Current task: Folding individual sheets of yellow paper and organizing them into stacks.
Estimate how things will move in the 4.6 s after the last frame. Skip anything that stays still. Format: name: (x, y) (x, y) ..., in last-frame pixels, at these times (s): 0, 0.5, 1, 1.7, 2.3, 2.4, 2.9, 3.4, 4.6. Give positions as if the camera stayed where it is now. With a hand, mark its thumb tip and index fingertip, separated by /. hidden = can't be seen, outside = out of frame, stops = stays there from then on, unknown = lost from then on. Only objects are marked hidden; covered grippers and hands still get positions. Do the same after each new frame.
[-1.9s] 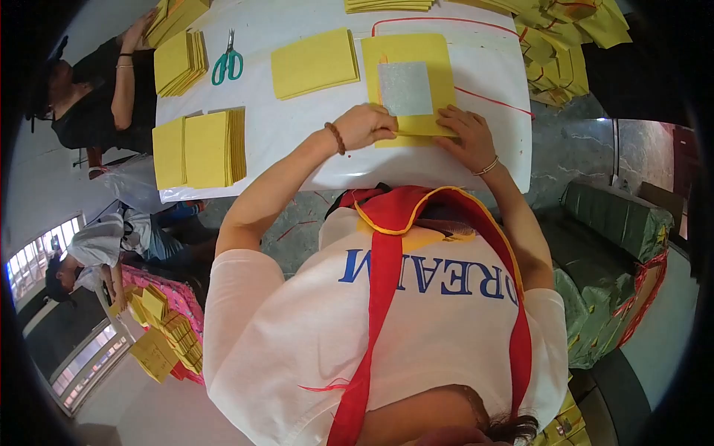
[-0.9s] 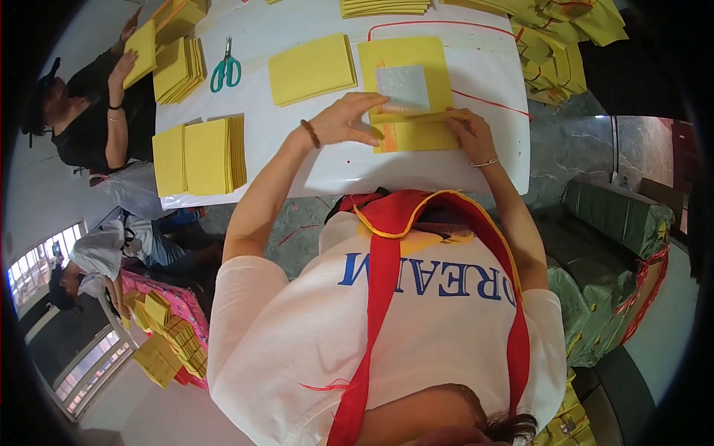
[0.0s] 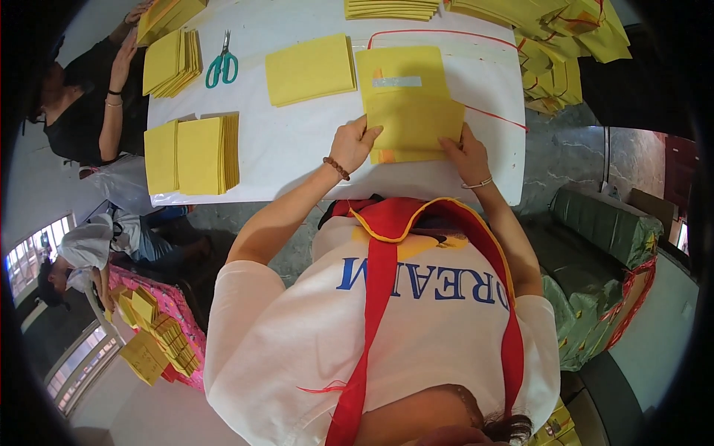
yellow paper sheets with silver foil: (414, 123) (409, 116) (412, 116) (416, 115) (422, 97) (369, 58) (318, 65) (315, 67) (305, 66)
yellow paper sheets with silver foil: (404, 69) (404, 69) (404, 69) (404, 69) (404, 69) (404, 69) (404, 69) (404, 69) (404, 97)
left hand: (378, 130)/(375, 129) (378, 123)/(367, 115) (399, 120)/(397, 94) (416, 148)/(423, 118) (397, 112)/(415, 88) (348, 82)/(365, 53) (307, 87)/(319, 61) (331, 98)/(317, 68) (389, 134)/(386, 136)
right hand: (440, 143)/(445, 122) (440, 130)/(450, 101) (437, 130)/(440, 109) (415, 162)/(427, 128) (450, 149)/(473, 125) (439, 153)/(462, 124) (425, 162)/(433, 132) (426, 162)/(433, 134) (428, 145)/(441, 121)

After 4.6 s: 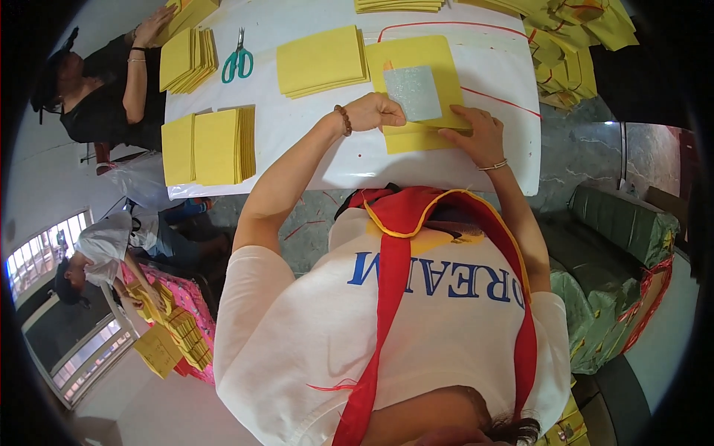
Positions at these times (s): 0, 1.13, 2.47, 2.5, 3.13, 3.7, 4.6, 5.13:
yellow paper sheets with silver foil: (415, 85) (415, 85) (431, 117) (430, 123) (428, 108) (423, 106) (429, 108) (424, 101)
left hand: (403, 123)/(400, 126) (405, 151)/(424, 134) (384, 135)/(402, 126) (384, 140)/(403, 132) (391, 116)/(384, 122) (390, 107)/(388, 113) (434, 127)/(435, 102) (430, 135)/(440, 114)
right hand: (442, 134)/(454, 110) (452, 123)/(454, 111) (468, 132)/(468, 112) (468, 137)/(467, 116) (456, 126)/(462, 105) (453, 117)/(457, 96) (449, 128)/(463, 101) (451, 144)/(455, 119)

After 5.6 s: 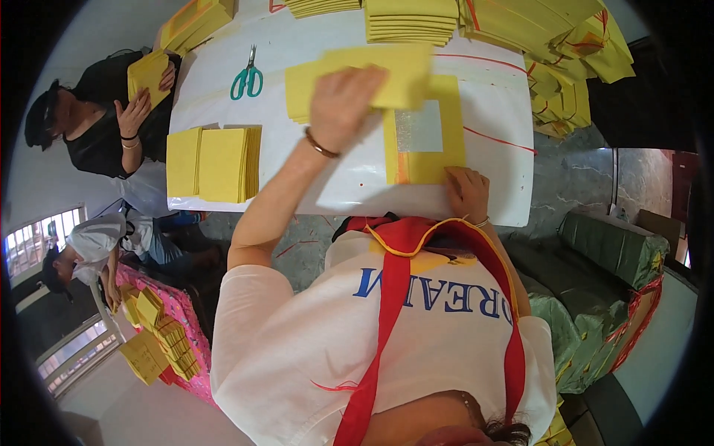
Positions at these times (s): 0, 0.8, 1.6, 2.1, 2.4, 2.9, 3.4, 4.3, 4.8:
yellow paper sheets with silver foil: (379, 76) (332, 87) stops
yellow paper sheets with silver foil: (425, 134) (425, 134) (425, 134) (422, 115) (427, 122) (427, 149) (426, 140) stops
left hand: (366, 98)/(383, 74) (341, 114)/(345, 91) (402, 180)/(410, 158) (396, 144)/(397, 134) (389, 155)/(401, 146) (392, 176)/(397, 169) (394, 146)/(388, 146) (393, 144)/(384, 137) (430, 160)/(436, 135)
right hand: (450, 182)/(449, 168) (447, 179)/(446, 169) (446, 154)/(444, 139) (460, 154)/(454, 139) (458, 161)/(454, 152) (450, 192)/(448, 182) (451, 160)/(464, 137) (444, 155)/(453, 137) (443, 161)/(450, 144)

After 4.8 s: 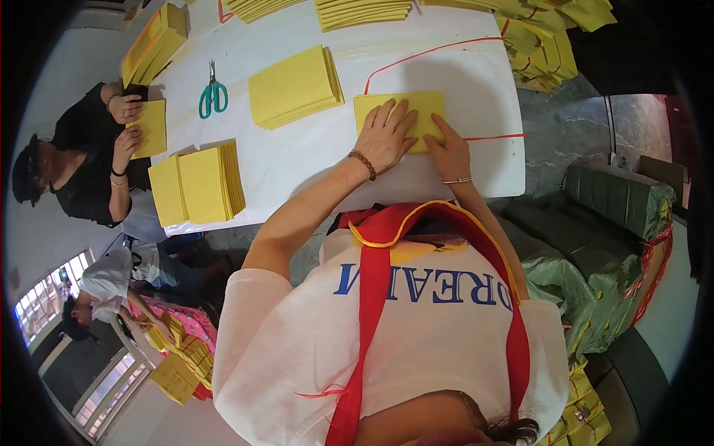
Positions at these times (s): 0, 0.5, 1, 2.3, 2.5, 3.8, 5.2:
yellow paper sheets with silver foil: (402, 122) (401, 123) (401, 123) (403, 123) (403, 123) (326, 62) (297, 84)
left hand: (413, 140)/(414, 114) (404, 149)/(409, 119) (362, 121)/(347, 96) (372, 116)/(370, 101) (418, 147)/(425, 121) (312, 86)/(326, 53) (314, 113)/(303, 81)
right hand: (426, 139)/(431, 120) (412, 167)/(423, 136) (415, 165)/(424, 135) unknown

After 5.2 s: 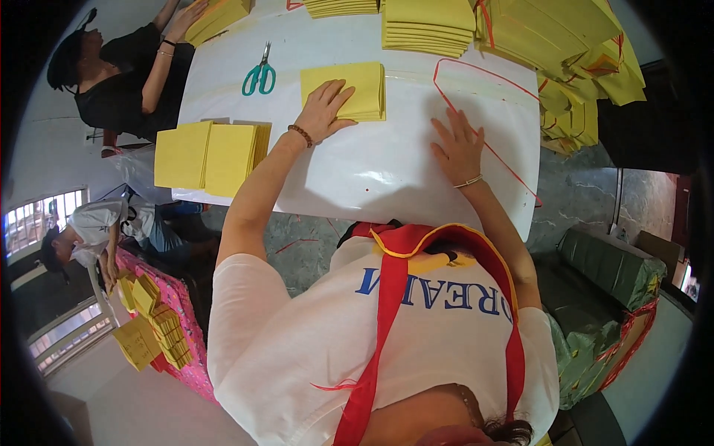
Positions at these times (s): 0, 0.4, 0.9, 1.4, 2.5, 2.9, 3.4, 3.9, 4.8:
yellow paper sheets with silver foil: (345, 90) (356, 81) stops
thin red plastic string: (446, 100) (437, 79) (431, 76) stops
left hand: (352, 122)/(350, 89) (352, 117)/(352, 83) (360, 79)/(359, 65) outside unknown
right hand: (432, 147)/(429, 125) (446, 129)/(461, 105) (505, 112)/(507, 97) (600, 8)/outside unknown

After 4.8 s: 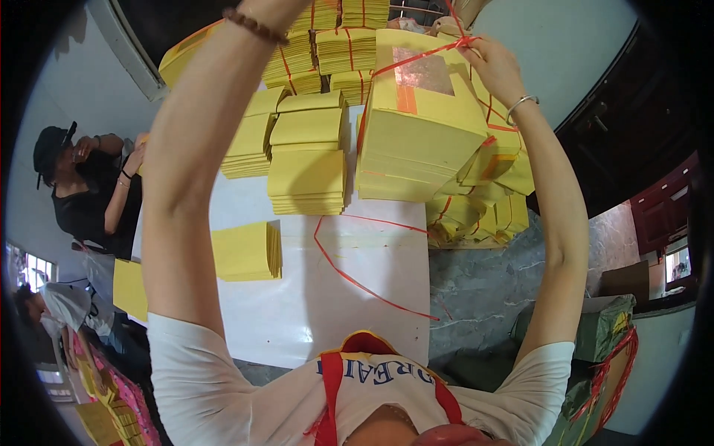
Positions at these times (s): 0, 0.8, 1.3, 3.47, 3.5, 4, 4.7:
knotted red plastic string: (461, 42) (503, 77) (509, 129) (490, 173) stops
left hand: outside (418, 22)/(433, 28) (423, 47)/(427, 51) (422, 129)/(422, 90) stops
right hand: (460, 49)/(465, 46) (527, 90)/(518, 86) (538, 146)/(533, 146) (430, 183)/(437, 177) stops

